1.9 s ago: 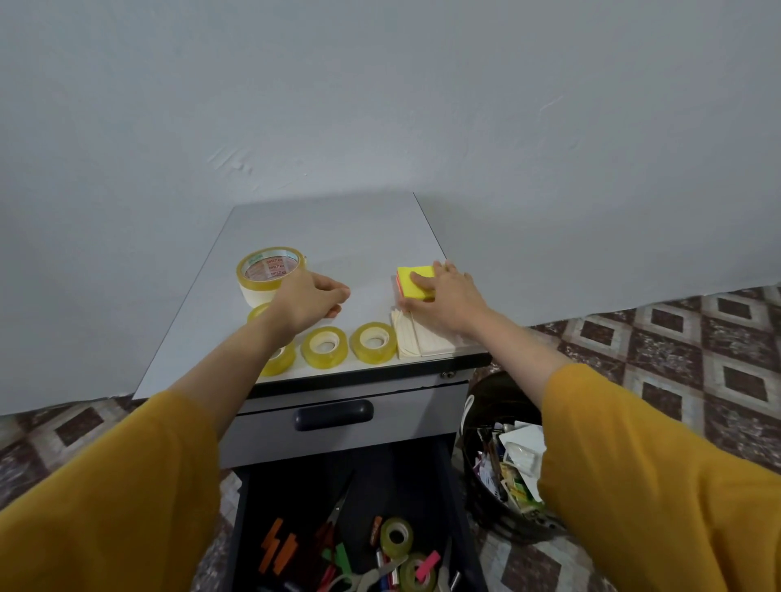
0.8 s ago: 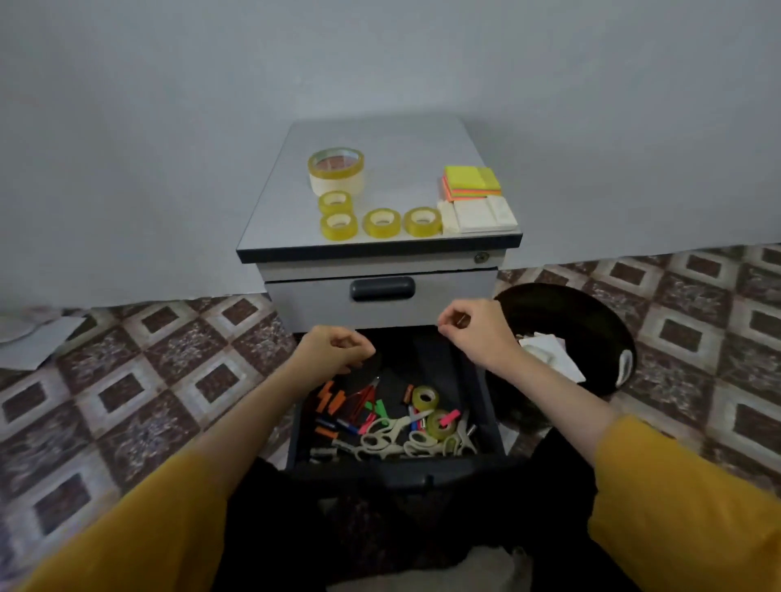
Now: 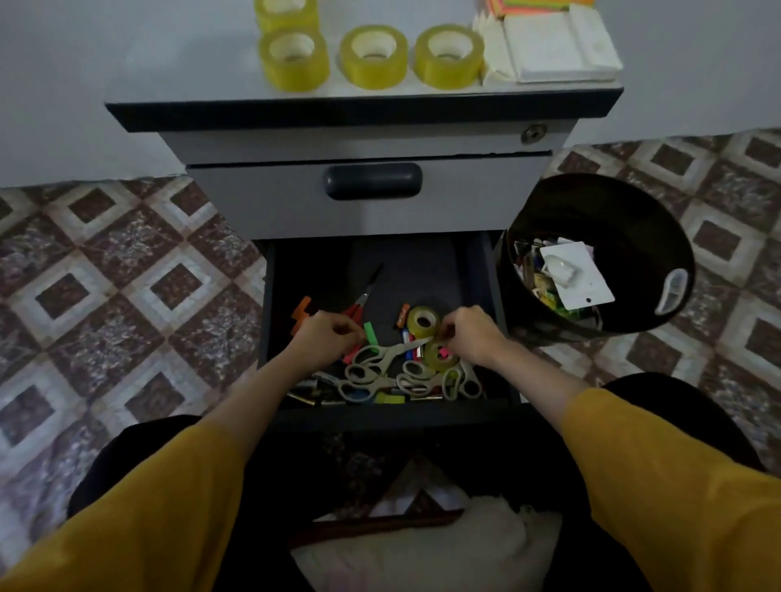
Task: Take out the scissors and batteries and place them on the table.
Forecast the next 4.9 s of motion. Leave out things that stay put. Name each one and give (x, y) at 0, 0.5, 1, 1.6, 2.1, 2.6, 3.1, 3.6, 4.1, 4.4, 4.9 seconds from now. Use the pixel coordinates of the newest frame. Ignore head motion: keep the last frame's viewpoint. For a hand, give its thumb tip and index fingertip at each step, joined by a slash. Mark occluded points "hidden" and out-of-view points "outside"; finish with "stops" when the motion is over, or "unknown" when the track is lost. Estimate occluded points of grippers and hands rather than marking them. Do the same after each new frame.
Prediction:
small yellowish tape roll: (422, 321) (422, 321) (422, 321) (422, 321) (422, 321) (410, 321) (366, 300) (316, 240) (229, 81) (214, 57) (222, 59)
small yellowish tape roll: (439, 355) (439, 355) (430, 348) (436, 344) (436, 345) (439, 346) (446, 316) (445, 225) (426, 29) (408, 36) (410, 48)
left hand: (364, 332)/(364, 341) (358, 343)/(359, 346) (357, 346)/(357, 349) (354, 349)/(354, 352) (391, 321)/(402, 297) (418, 327)/(414, 299) (377, 322)/(363, 277) (337, 258)/(309, 220) (253, 88)/(205, 24) (238, 62)/outside (239, 68)/outside
right hand: (452, 342)/(441, 340) (425, 365)/(443, 335) (415, 354)/(431, 339) (424, 354)/(443, 329) (437, 348)/(442, 325) (442, 346)/(446, 329) (437, 334)/(444, 288) (436, 256)/(442, 200) (401, 50)/(425, 16) (399, 40)/outside (398, 67)/outside

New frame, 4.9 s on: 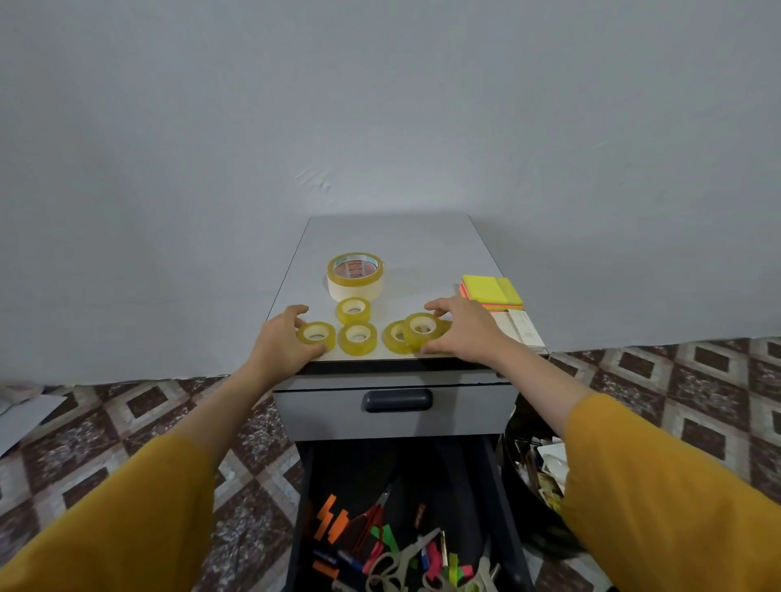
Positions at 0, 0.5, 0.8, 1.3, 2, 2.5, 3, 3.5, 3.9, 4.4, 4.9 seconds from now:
white-handled scissors: (402, 559) (402, 559) (402, 559) (402, 559) (402, 559) (402, 559) (402, 559) (401, 558) (407, 569) (397, 544) (386, 520)
white-handled scissors: (481, 576) (481, 576) (481, 576) (481, 576) (481, 576) (481, 576) (481, 576) (481, 576) (481, 576) (472, 546) (464, 542)
left hand: (327, 342)/(305, 306) (333, 335)/(312, 300) (324, 348)/(305, 309) (324, 384)/(320, 392) (359, 518)/(363, 523) (384, 541)/(384, 542) (399, 550)/(400, 523) outside/(393, 547) (404, 584)/(394, 572) (385, 537)/(385, 532) (391, 558)/(373, 514)
right hand: (418, 346)/(424, 302) (419, 351)/(426, 305) (421, 346)/(432, 304) (441, 362)/(441, 373) (444, 494)/(442, 502) (443, 521)/(436, 526) (442, 527)/(433, 531) (459, 527)/(447, 535) (468, 561)/(469, 562) outside/(468, 578) outside/(463, 575)

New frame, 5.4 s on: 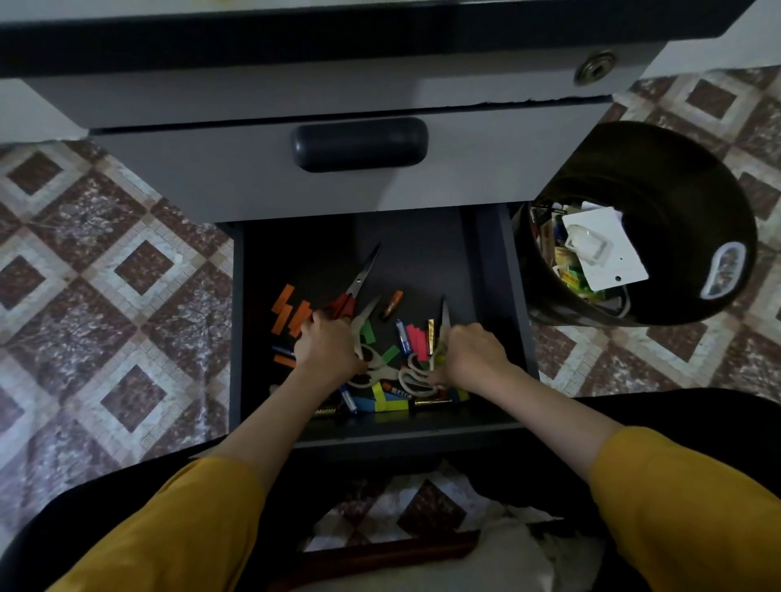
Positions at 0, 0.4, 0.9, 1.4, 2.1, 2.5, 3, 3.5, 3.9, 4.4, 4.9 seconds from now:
white-handled scissors: (356, 327) (365, 324) (347, 310) (339, 237) outside outside outside outside outside stops
white-handled scissors: (442, 338) (438, 323) (456, 304) (516, 242) outside outside outside outside outside outside outside
left hand: (369, 362)/(340, 330) (387, 359)/(350, 345) (364, 359)/(335, 347) (387, 322)/(330, 265) outside outside outside outside outside outside outside
right hand: (425, 378)/(444, 355) (424, 354)/(441, 333) (437, 359)/(463, 315) (469, 351)/(533, 286) outside outside outside outside outside outside outside

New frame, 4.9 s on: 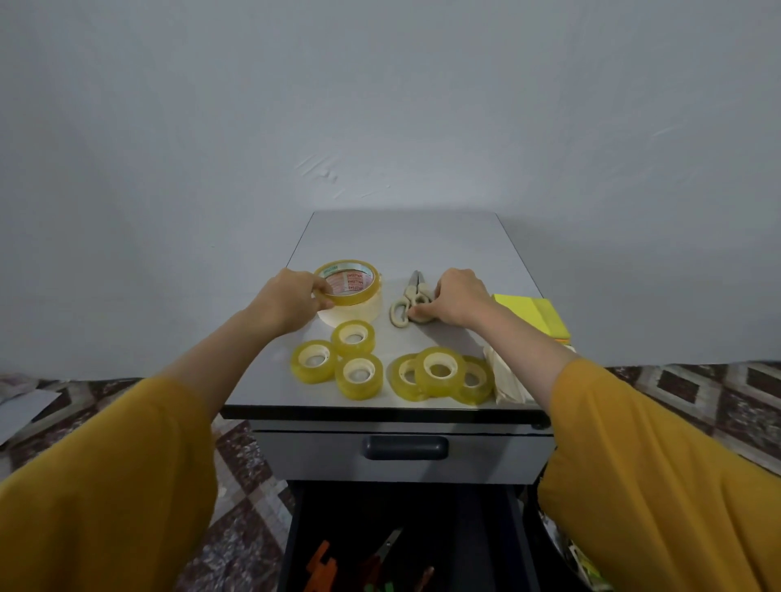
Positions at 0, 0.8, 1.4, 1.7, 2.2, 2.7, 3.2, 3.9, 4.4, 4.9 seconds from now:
left hand: (331, 295)/(329, 287) (340, 305)/(335, 289) (369, 361)/(365, 358) (379, 531)/(377, 527) outside outside outside outside outside outside
right hand: (405, 311)/(444, 303) (423, 304)/(447, 295) (462, 366)/(451, 366) (445, 509)/(436, 519) outside outside outside outside outside outside

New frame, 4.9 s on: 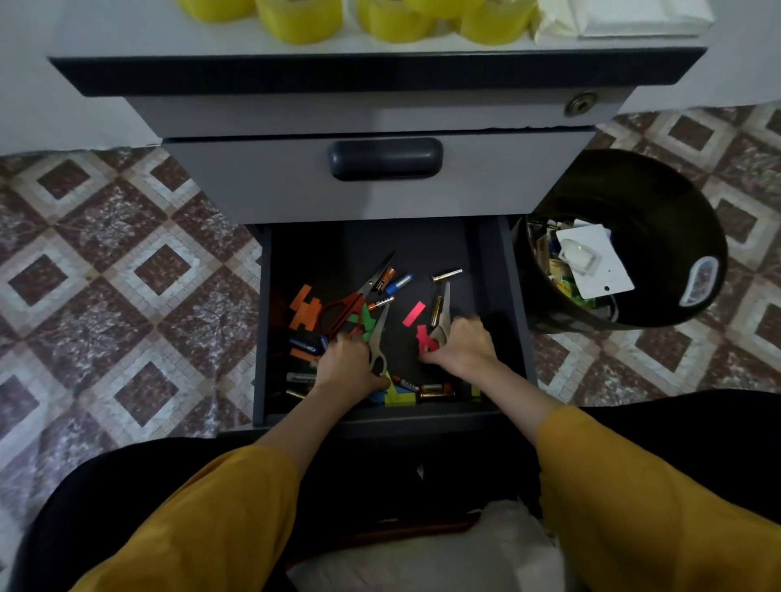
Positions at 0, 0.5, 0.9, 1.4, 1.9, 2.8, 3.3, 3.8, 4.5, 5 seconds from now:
white-handled scissors: (375, 343) (377, 343) (373, 341) (368, 317) (406, 142) outside outside outside outside outside
white-handled scissors: (442, 327) (437, 328) (440, 324) (462, 308) (561, 112) outside outside outside stops
left hand: (387, 376)/(356, 336) (395, 369)/(361, 341) (389, 370)/(356, 343) (390, 357)/(344, 321) (443, 218)/(371, 176) outside outside outside outside outside
right hand: (420, 357)/(443, 341) (422, 362)/(436, 332) (424, 360)/(442, 326) (451, 346)/(462, 308) (516, 201)/(553, 164) outside outside outside outside outside

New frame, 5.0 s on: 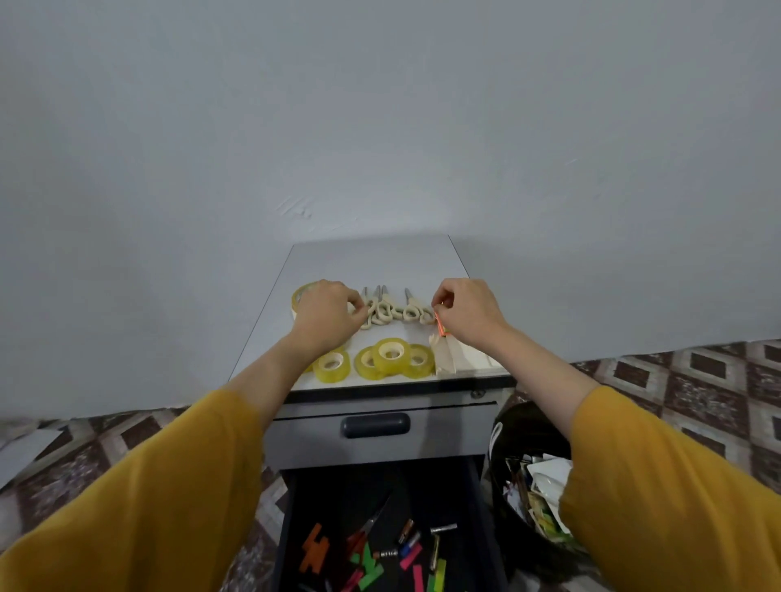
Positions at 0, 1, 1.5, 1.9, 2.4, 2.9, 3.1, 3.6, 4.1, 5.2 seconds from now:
red-handled scissors: (361, 535) (361, 535) (361, 535) (361, 535) (359, 538) (383, 561) (385, 560) (387, 561) (391, 567) (416, 417)
blue battery: outside outside outside outside outside outside outside outside outside (340, 470)
left hand: (363, 303)/(359, 309) (315, 559)/(327, 557) (348, 560)/(338, 530) (364, 572)/(344, 530) (362, 569)/(342, 532) (365, 561)/(370, 563) (360, 541)/(365, 542) outside outside (342, 456)/(337, 462)
right hand: (446, 305)/(434, 308) (403, 544)/(395, 549) (425, 553)/(420, 560) (424, 544)/(419, 547) (420, 552)/(411, 541) (385, 564)/(404, 557) outside/(404, 558) outside/(403, 550) outside/(406, 578) (413, 481)/(426, 435)

